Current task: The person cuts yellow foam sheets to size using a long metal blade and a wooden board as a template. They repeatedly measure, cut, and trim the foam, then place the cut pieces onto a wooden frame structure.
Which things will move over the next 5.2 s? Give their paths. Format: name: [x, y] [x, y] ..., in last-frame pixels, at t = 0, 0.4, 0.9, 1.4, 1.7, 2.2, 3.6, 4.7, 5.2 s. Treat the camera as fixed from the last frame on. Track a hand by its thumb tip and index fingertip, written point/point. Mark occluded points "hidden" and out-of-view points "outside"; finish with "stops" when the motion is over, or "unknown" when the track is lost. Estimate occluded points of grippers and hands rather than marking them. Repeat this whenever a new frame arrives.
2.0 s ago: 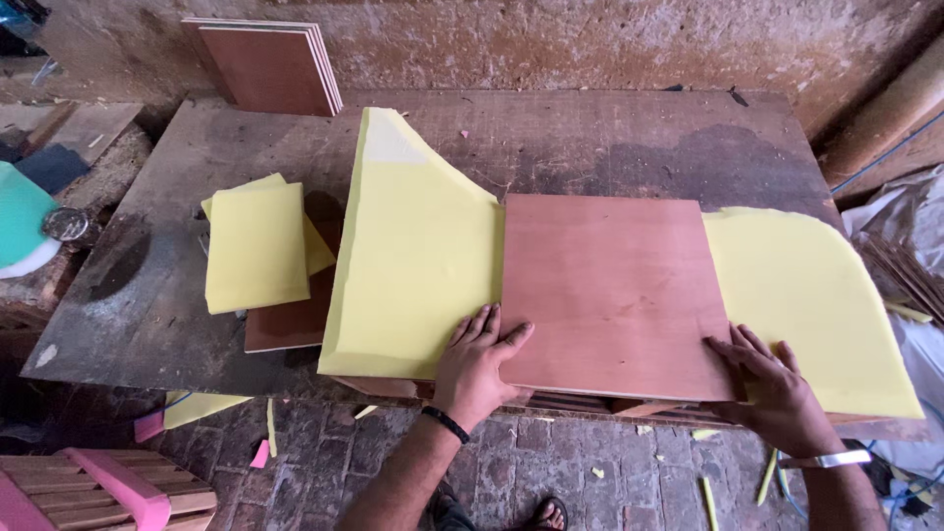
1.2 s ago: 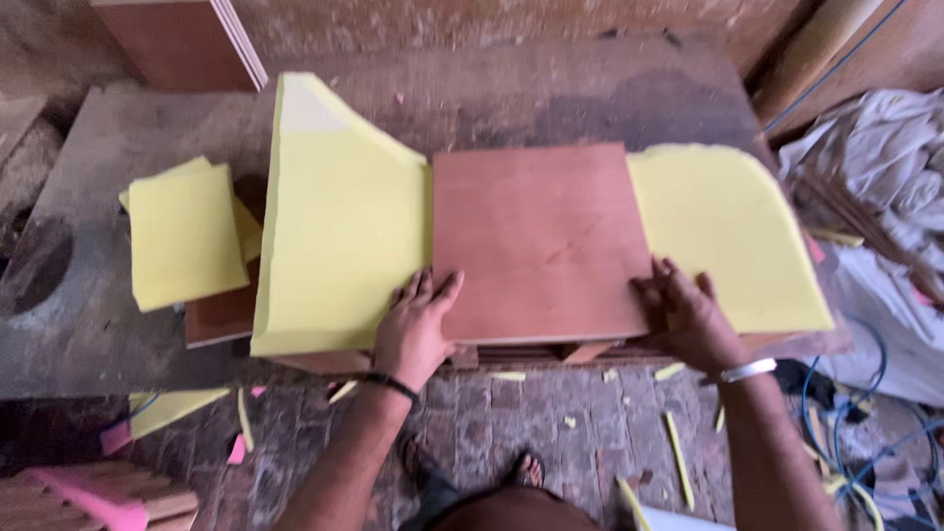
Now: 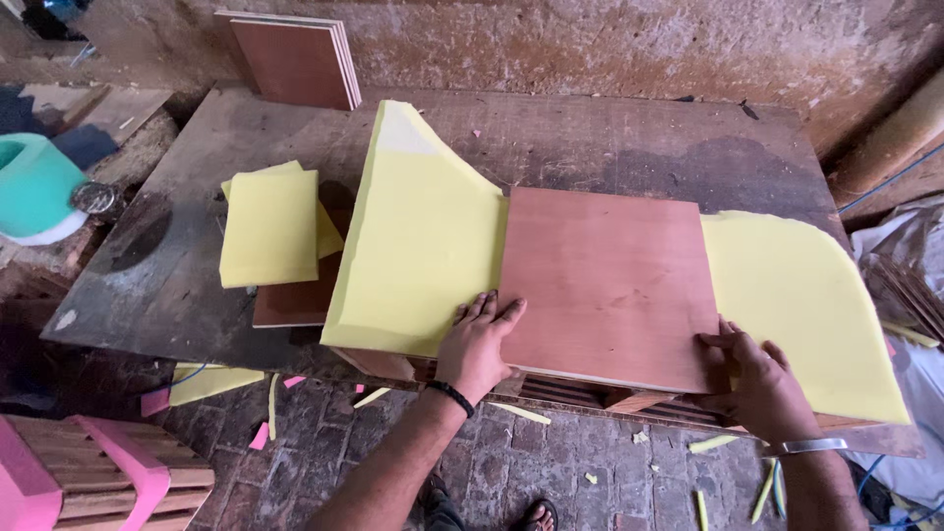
square brown plywood board: [609, 286] [643, 288] stops
long metal blade: hidden hidden [243, 242] [166, 185] [434, 188] [533, 239] [509, 412] [748, 235] [752, 259]
left hand: [517, 375]/[522, 297] [510, 362]/[501, 294] [250, 284]/[250, 288] [208, 229]/[209, 235] [381, 273]/[392, 275] [555, 309]/[574, 294] [570, 316]/[576, 286] [700, 342]/[714, 275] [697, 321]/[708, 270]
right hand: [700, 391]/[720, 330] [574, 386]/[587, 297] [214, 341]/[215, 316] [249, 296]/[269, 278] [363, 276]/[388, 259] [529, 310]/[547, 283] outside/[512, 479] [761, 318]/[769, 274] [767, 308]/[771, 270]

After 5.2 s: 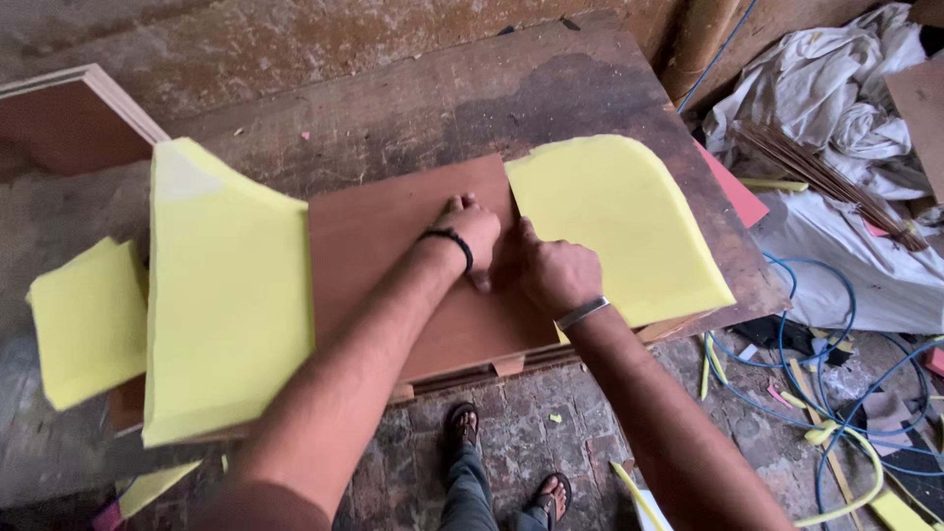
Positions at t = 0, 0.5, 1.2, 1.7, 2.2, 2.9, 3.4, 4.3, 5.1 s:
square brown plywood board: [425, 273] [425, 273] [394, 237] [210, 301] stops
long metal blade: [518, 211] [575, 376] [599, 230] [565, 227] stops
large rectangular yellow foam piece: hidden hidden [399, 324] [399, 324] [399, 324] [393, 286] [393, 280] [401, 275] [401, 279]
left hand: [476, 295]/[482, 236] [489, 285]/[487, 222] [382, 280]/[400, 262] [192, 377]/[219, 342] [458, 378]/[426, 293] [456, 351]/[428, 292] [411, 362]/[383, 302] [388, 219]/[383, 225] [405, 254]/[392, 269]
right hand: [532, 259]/[527, 220] [601, 453]/[594, 398] [625, 308]/[648, 277] [514, 367]/[505, 266] [515, 358]/[506, 270] [505, 285]/[518, 247] [466, 276]/[467, 212] [420, 235]/[443, 235] [448, 273]/[507, 188]

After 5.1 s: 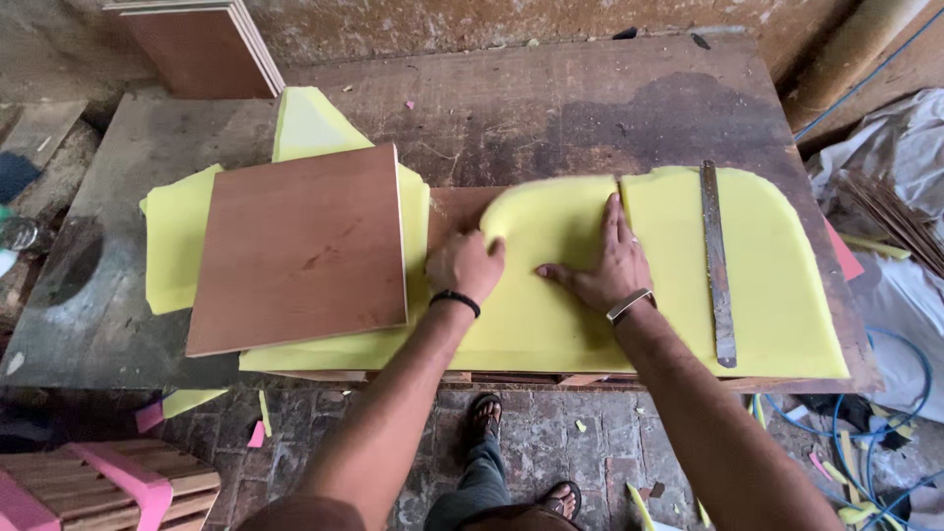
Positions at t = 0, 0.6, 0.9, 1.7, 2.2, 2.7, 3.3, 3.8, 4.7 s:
long metal blade: [717, 263] [717, 263] [717, 263] [717, 263] [717, 263] [717, 263] [703, 259] [674, 279] [653, 229]
large rectangular yellow foam piece: [528, 277] [522, 293] [543, 273] [541, 276] [537, 263] [557, 240] [200, 180] [111, 250] [143, 246]
left hand: [504, 244]/[486, 256] [493, 253]/[459, 225] [497, 269]/[466, 256] [502, 309]/[447, 267] [426, 271]/[435, 253] [427, 245]/[444, 235] [124, 255]/[152, 238] [112, 249]/[92, 245] [552, 327]/[551, 318]
right hand: [546, 274]/[625, 201] [551, 299]/[570, 295] [571, 307]/[615, 254] [565, 309]/[615, 260] [589, 299]/[612, 257] [653, 273]/[673, 230] [670, 327]/[729, 320] [671, 352]/[669, 353] [671, 275]/[677, 258]

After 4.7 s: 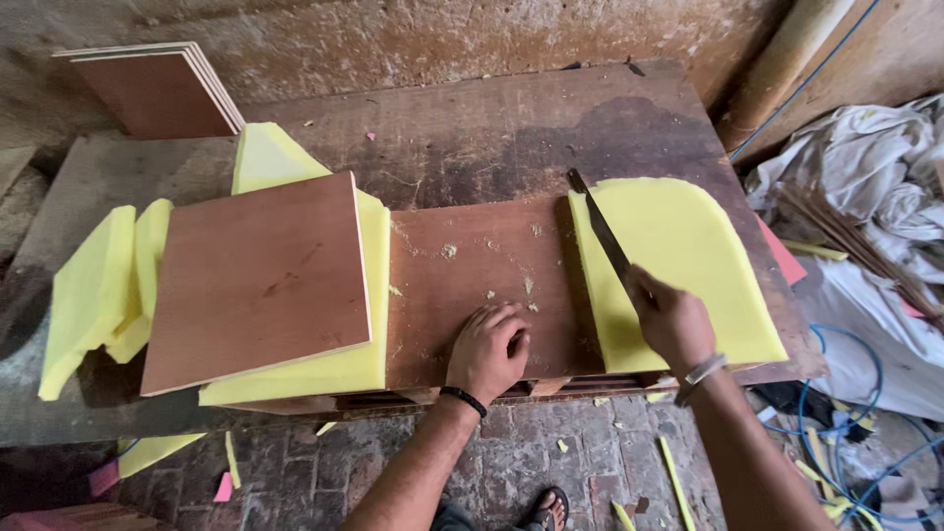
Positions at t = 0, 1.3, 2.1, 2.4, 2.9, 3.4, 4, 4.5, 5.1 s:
square brown plywood board: [260, 282] [260, 282] [206, 264] [186, 267] [181, 279] stops
long metal blade: [605, 236] [629, 416] [86, 298] [57, 269] [118, 291] outside [132, 242] [98, 232] [154, 292]
long thin yellow foam strip: hidden [558, 302] [558, 302] [558, 302] [279, 248] [409, 385] stops
left hand: [523, 335]/[522, 327] [463, 315]/[461, 298] [285, 311]/[267, 259] [284, 330]/[280, 278] [245, 272]/[244, 274] [329, 389]/[339, 379] [296, 347]/[295, 293] stops
right hand: [626, 277]/[629, 261] [652, 469]/[649, 434] [327, 369]/[343, 328] [309, 334]/[324, 298] [353, 376]/[372, 350] [302, 361]/[310, 322] [341, 315]/[351, 277] [335, 295]/[338, 256] [347, 378]/[352, 333]

